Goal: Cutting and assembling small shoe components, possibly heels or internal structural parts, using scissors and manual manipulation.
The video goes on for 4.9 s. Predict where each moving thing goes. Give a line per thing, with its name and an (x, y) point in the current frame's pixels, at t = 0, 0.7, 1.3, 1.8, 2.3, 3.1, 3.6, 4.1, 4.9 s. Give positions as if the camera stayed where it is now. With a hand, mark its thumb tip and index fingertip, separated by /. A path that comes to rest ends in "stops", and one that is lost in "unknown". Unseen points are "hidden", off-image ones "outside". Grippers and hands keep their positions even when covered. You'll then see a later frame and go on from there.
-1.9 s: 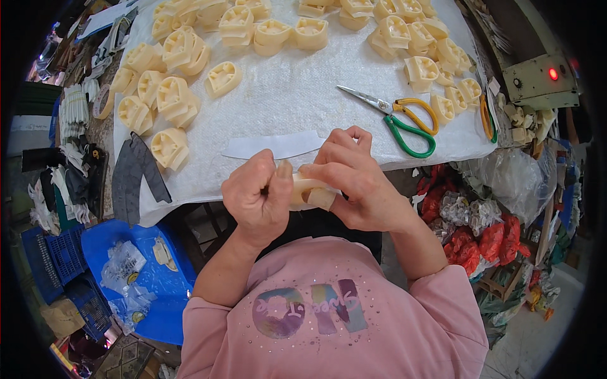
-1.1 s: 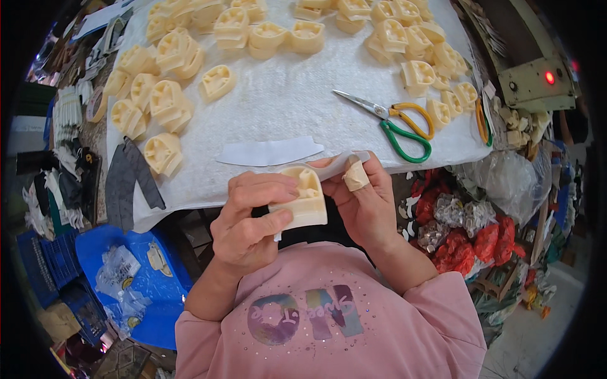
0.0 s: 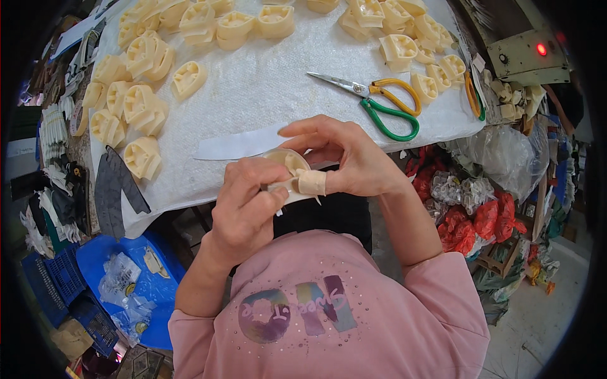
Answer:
cream plastic shoe heel: (288, 176) (290, 170) (295, 149) (280, 170) (287, 177) (266, 157) (287, 166) (294, 166) (284, 152)
pale grey covering strip: (289, 152) (293, 190) (290, 120) (273, 143) (266, 163) (243, 151) (297, 186) (310, 183) (286, 151)
left hand: (279, 197)/(282, 196) (282, 169)/(274, 161) (292, 205)/(289, 171) (269, 163)/(276, 124) (252, 170)/(269, 111) (214, 163)/(233, 103) (287, 184)/(269, 135) (304, 180)/(273, 145) (297, 177)/(268, 138)
right hand: (297, 187)/(280, 129) (290, 158)/(289, 148) (301, 173)/(299, 100) (283, 188)/(279, 140) (281, 167)/(265, 159) (291, 151)/(285, 107) (307, 128)/(293, 125) (316, 139)/(288, 140) (297, 161)/(283, 121)

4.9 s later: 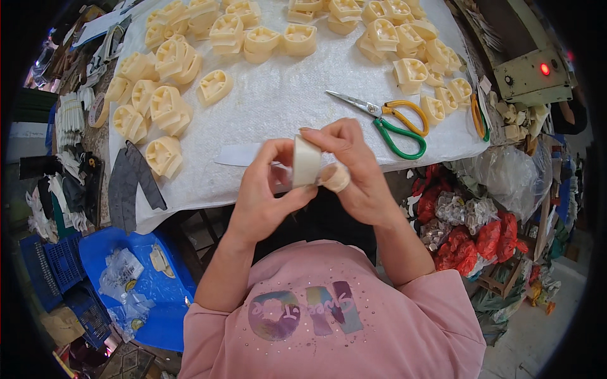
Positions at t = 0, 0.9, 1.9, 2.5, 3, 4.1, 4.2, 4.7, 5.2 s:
cream plastic shoe heel: (303, 162) (286, 172) (293, 175) (298, 168) (303, 171) (300, 170) (302, 171) (303, 174) (330, 140)
pale grey covering strip: (305, 161) (265, 172) (265, 173) (273, 175) (279, 177) (276, 169) (277, 170) (279, 173) (309, 142)
green and yellow scissors: (379, 113) (379, 113) (378, 118) (361, 212) (359, 211) (390, 199) (392, 199) (395, 196) (441, 147)
left hand: (313, 185)/(288, 149) (257, 187)/(280, 140) (307, 207)/(280, 148) (315, 191)/(288, 146) (320, 195)/(292, 152) (314, 198)/(298, 143) (312, 199)/(301, 144) (308, 202)/(307, 149) (325, 159)/(328, 121)
right hand: (315, 170)/(305, 133) (304, 185)/(307, 172) (407, 144)/(398, 113) (351, 239)/(347, 215) (346, 237)/(342, 215) (390, 222)/(391, 184) (394, 223)/(393, 184) (396, 211)/(400, 186) (428, 168)/(427, 134)

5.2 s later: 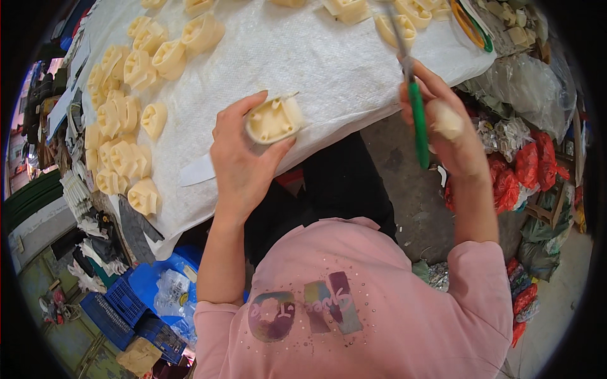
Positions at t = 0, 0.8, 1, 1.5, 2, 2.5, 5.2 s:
cream plastic shoe heel: (274, 119) (280, 115) (279, 115) (280, 114) (263, 124) (185, 205) hidden
pale grey covering strip: (250, 133) (258, 130) (259, 130) (257, 130) (240, 140) (180, 225) hidden
green and yellow scissors: (410, 78) (424, 75) (390, 65) (400, 34) (406, 17) (282, 78) (278, 74)
pale grey covering strip: (199, 171) (199, 171) (199, 171) (199, 171) (199, 171) (199, 171) (213, 146)
left hand: (279, 141)/(260, 101) (270, 140)/(270, 95) (274, 139)/(272, 97) (270, 140)/(269, 94) (269, 146)/(244, 104) (203, 216)/(169, 197) (242, 186)/(229, 171)
right hand: (406, 112)/(395, 64) (379, 115)/(378, 52) (358, 101)/(349, 52) (338, 66)/(335, 27) (403, 39)/outside (323, 80)/(306, 47) (238, 138)/(228, 138)

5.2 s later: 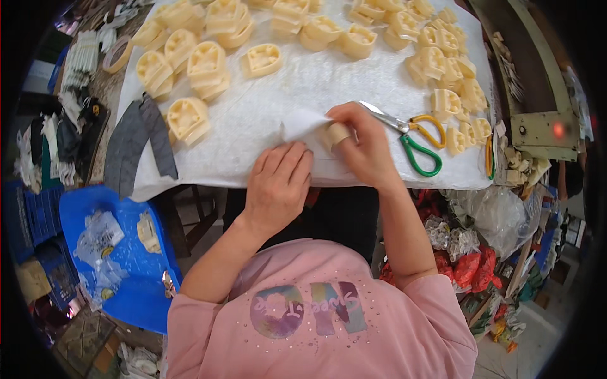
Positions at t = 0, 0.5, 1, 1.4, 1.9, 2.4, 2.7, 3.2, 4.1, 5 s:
pale grey covering strip: (305, 123) (359, 80) (277, 112) (264, 114) (270, 132) (291, 136) (296, 140) (294, 140) (312, 143) (332, 154)
cream plastic shoe heel: (358, 40) (358, 40) (358, 40) (382, 57) (386, 97) (336, 165) (341, 167) (334, 163) (330, 145) (341, 163)
left hand: (301, 172)/(311, 154) (282, 155)/(287, 126) (259, 108)/(287, 99) (251, 114)/(276, 99) (262, 135)/(282, 115) (289, 143)/(320, 118) (291, 146)/(323, 120) (292, 148)/(323, 125) (306, 141)/(319, 128) (328, 162)/(332, 141)
right hand: (333, 134)/(329, 128) (381, 127)/(396, 115) (357, 28)/(375, 15) (377, 67)/(378, 51) (390, 106)/(412, 79) (352, 159)/(364, 151) (356, 162)/(374, 152) (349, 161)/(362, 148) (350, 169)/(341, 157) (354, 179)/(350, 155)

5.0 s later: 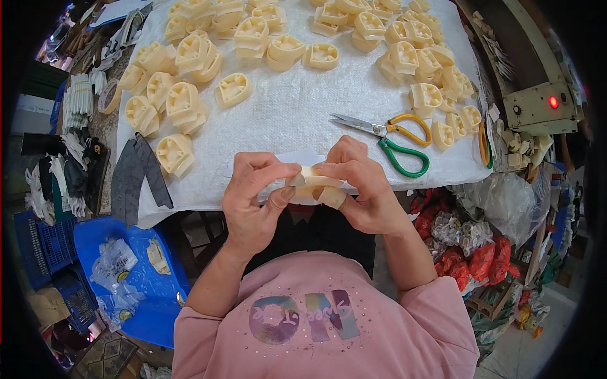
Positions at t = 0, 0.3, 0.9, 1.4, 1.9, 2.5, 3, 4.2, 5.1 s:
pale grey covering strip: (295, 179) (299, 189) (249, 189) (338, 173) (314, 169) (316, 172) (319, 204) (305, 169) (299, 165)
cream plastic shoe heel: (311, 185) (311, 198) (270, 172) (309, 196) (305, 183) (317, 191) (318, 184) (310, 193) (308, 191)
left hand: (293, 187)/(294, 166) (305, 194)/(295, 189) (261, 191)/(262, 190) (296, 211)/(296, 211) (293, 199)/(304, 193) (315, 206)/(309, 204) (310, 184)/(302, 175) (305, 188)/(314, 151) (290, 170)/(287, 134)
right hand: (327, 198)/(313, 177) (329, 206)/(308, 192) (312, 222)/(316, 175) (364, 175)/(347, 171) (328, 196)/(313, 174) (316, 183)/(307, 158) (330, 174)/(328, 163) (313, 218)/(327, 157) (307, 191)/(297, 152)

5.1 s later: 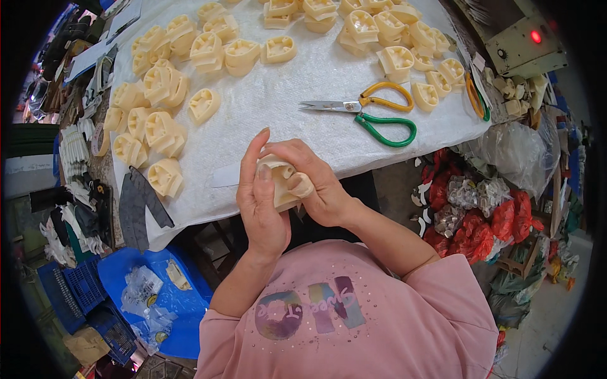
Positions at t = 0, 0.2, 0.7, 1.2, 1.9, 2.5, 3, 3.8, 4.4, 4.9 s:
green and yellow scissors: (359, 108) (359, 108) (359, 108) (359, 108) (359, 108) (359, 108) (359, 108) (355, 215) (341, 214) (337, 217)
pale grey covering strip: (268, 161) (261, 160) (265, 173) (244, 167) (299, 203) (296, 142) (260, 168) (232, 185) (241, 193) (244, 195)
cream plastic shoe heel: (284, 184) (276, 182) (285, 188) (266, 173) (295, 185) (290, 168) (274, 171) (260, 177) (268, 181) (270, 182)
left hand: (259, 169)/(254, 134) (254, 175)/(253, 138) (274, 189)/(253, 148) (213, 176)/(236, 132) (295, 201)/(285, 157) (306, 174)/(274, 153) (282, 196)/(264, 135) (275, 207)/(241, 157) (287, 204)/(248, 162) (290, 203)/(250, 165)
right hand: (281, 185)/(263, 150) (289, 177)/(267, 154) (289, 169)/(275, 157) (305, 159)/(291, 133) (299, 163)/(292, 162) (310, 150)/(288, 139) (347, 151)/(341, 115) (353, 242)/(342, 204) (338, 240)/(334, 215) (334, 243)/(330, 221)

